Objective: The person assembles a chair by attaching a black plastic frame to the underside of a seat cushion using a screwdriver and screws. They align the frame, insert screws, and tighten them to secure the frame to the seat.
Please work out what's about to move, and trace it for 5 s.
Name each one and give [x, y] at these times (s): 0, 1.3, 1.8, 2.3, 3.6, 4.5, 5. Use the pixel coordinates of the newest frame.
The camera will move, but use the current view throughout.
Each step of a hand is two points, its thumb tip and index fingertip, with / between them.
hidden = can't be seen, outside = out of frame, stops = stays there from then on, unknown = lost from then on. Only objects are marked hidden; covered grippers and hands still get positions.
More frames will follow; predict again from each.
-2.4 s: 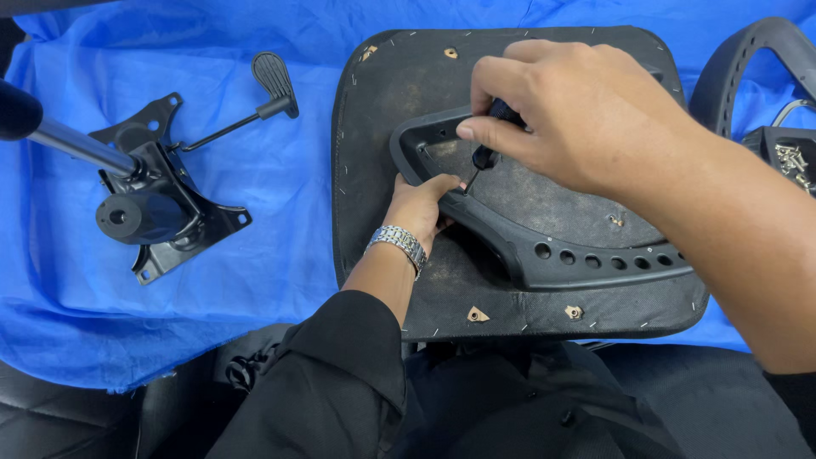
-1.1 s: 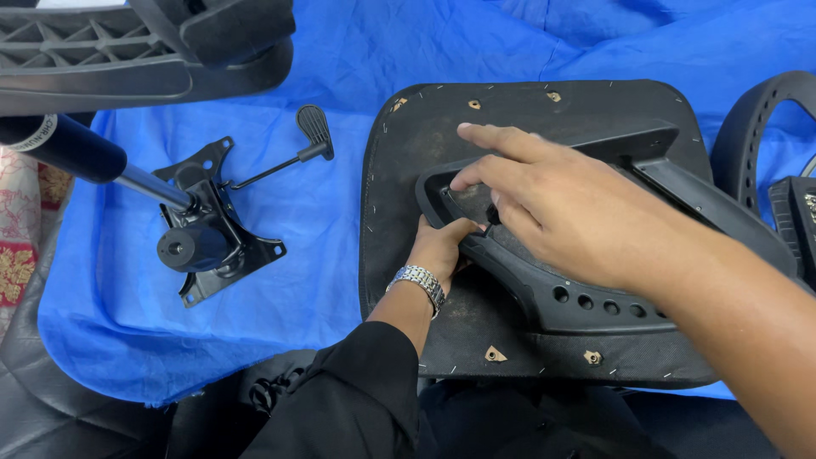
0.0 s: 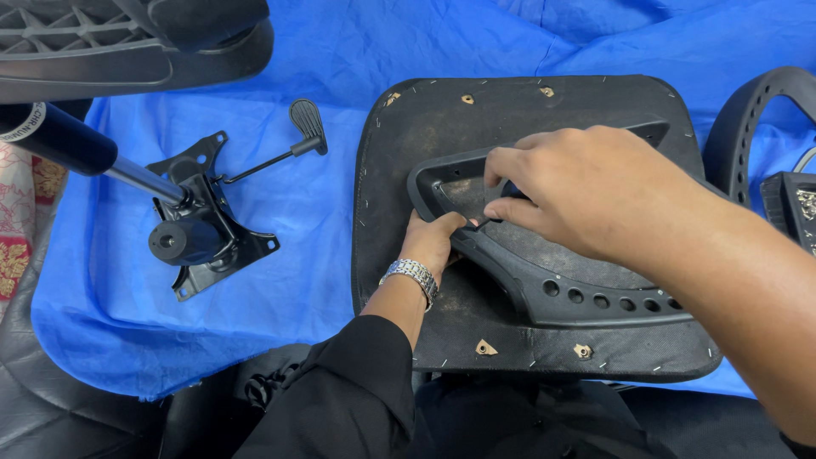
black-handled screwdriver: [506, 195] [486, 205] [491, 208] [497, 193] [484, 205] [478, 208] [490, 204]
right hand: [498, 214]/[503, 179] [477, 222]/[458, 200] [484, 231]/[479, 206] [481, 213]/[498, 185] [481, 223]/[477, 196] [478, 206]/[480, 181] [501, 221]/[491, 183]

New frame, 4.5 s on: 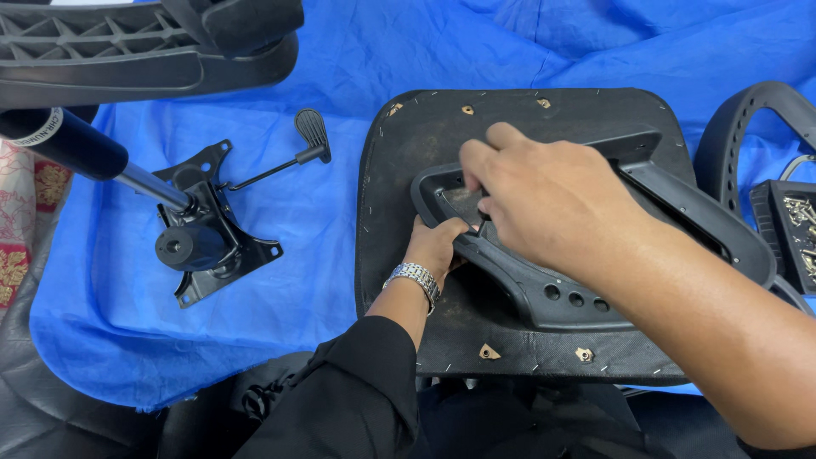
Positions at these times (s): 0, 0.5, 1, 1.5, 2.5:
black plastic armrest frame: [551, 301] [549, 299] [546, 307] [589, 309] [597, 277]
black-handled screwdriver: [485, 210] [497, 205] [564, 199] [555, 225] [549, 221]
left hand: [469, 224]/[444, 207] [462, 219]/[445, 204] [442, 240]/[434, 224] [476, 285]/[449, 264] [455, 255]/[419, 249]
right hand: [485, 207]/[487, 182] [509, 221]/[498, 185] [588, 214]/[580, 184] [612, 254]/[594, 213] [722, 219]/[714, 215]

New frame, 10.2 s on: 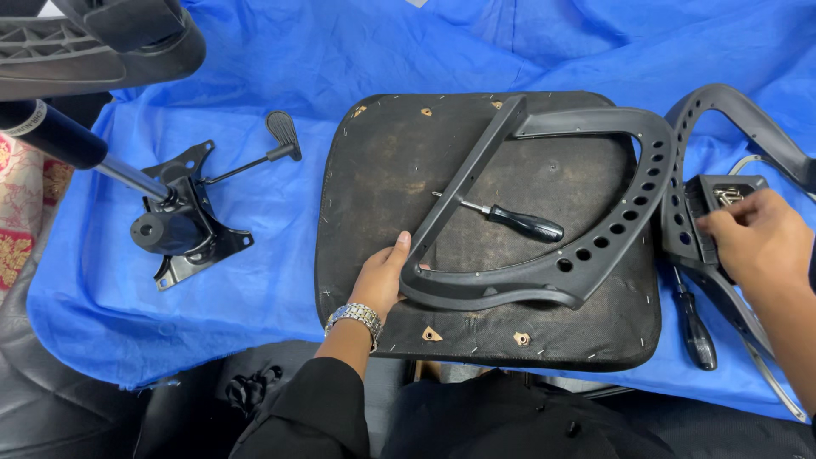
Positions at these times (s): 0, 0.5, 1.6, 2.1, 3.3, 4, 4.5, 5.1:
black plastic armrest frame: [565, 273] [528, 281] [556, 271] [565, 269] [554, 260] [552, 266] [571, 264] [542, 266]
black-handled screwdriver: [507, 218] [507, 218] [507, 218] [507, 218] [507, 218] [520, 210] [541, 163] [448, 213]
left hand: [403, 234]/[416, 255] [414, 243]/[427, 257] [426, 246]/[432, 257] [429, 247]/[435, 259] [427, 257]/[423, 225] [429, 256]/[425, 227] [429, 247]/[420, 218] [413, 224]/[426, 218]
right hand: [711, 220]/[725, 229] [493, 242]/[487, 235] [442, 272]/[442, 272] [439, 270]/[452, 263] [565, 226]/[566, 194] [532, 232]/[548, 209] [541, 180]/[572, 137] [464, 225]/[479, 185]

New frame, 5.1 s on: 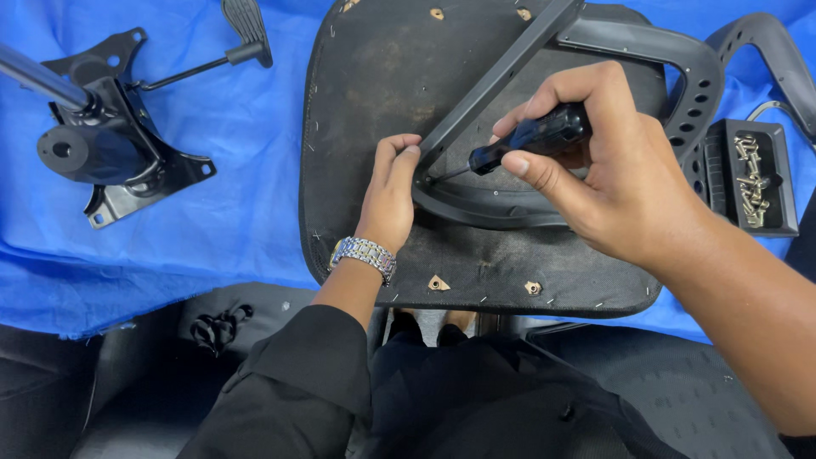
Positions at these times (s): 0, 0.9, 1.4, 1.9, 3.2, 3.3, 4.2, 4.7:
black plastic armrest frame: [555, 208] [569, 210] [571, 206] [571, 208] [565, 211] [570, 207] [550, 200] [525, 201]
black-handled screwdriver: [516, 143] [546, 104] [583, 82] [604, 76] [631, 97] [619, 105] [519, 120] [491, 121]
small metal screw: [431, 181] [432, 163] [419, 143] [425, 145] [441, 147] [444, 152] hidden hidden
left hand: [408, 152]/[419, 146] [402, 141]/[402, 143] [431, 145]/[431, 146] [436, 143]/[433, 140] [404, 187]/[389, 195] [404, 170]/[400, 180] [396, 133]/[421, 167] [399, 133]/[423, 168]
right hand: [511, 159]/[544, 105] [545, 115]/[590, 64] [620, 59]/[669, 27] [629, 58]/[683, 17] [635, 68]/[686, 43] [618, 90]/[674, 54] [498, 139]/[548, 80] [479, 148]/[510, 79]

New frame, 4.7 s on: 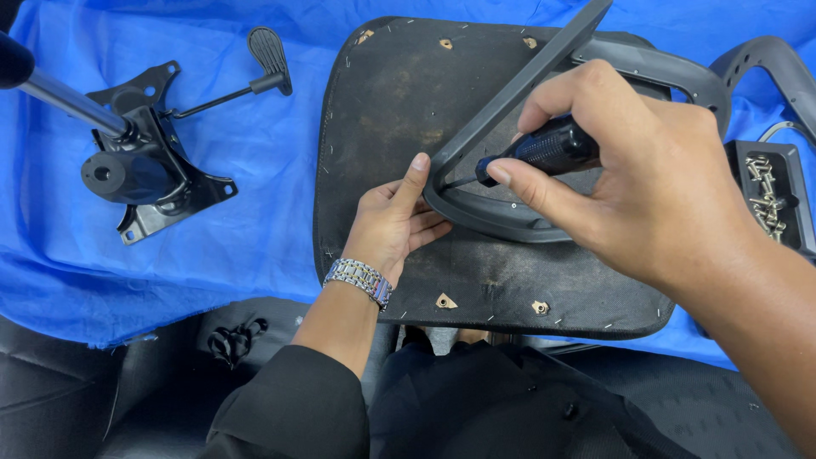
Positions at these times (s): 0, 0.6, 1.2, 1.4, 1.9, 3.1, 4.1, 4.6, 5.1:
black plastic armrest frame: [542, 226] [584, 226] [691, 173] [682, 181] [655, 184] [657, 199] [675, 189] [696, 173] [686, 177]
black-handled screwdriver: [525, 156] [495, 116] [443, 176] [453, 168] [416, 142] hidden hidden [430, 153] [430, 158]
right hand: [505, 176]/[537, 114] [480, 136]/[484, 87] [442, 189]/[405, 143] [454, 160]/[450, 120] [400, 162]/[412, 121] [422, 184]/[456, 150] [419, 169]/[450, 140] [419, 164]/[428, 118] [431, 173]/[432, 124]

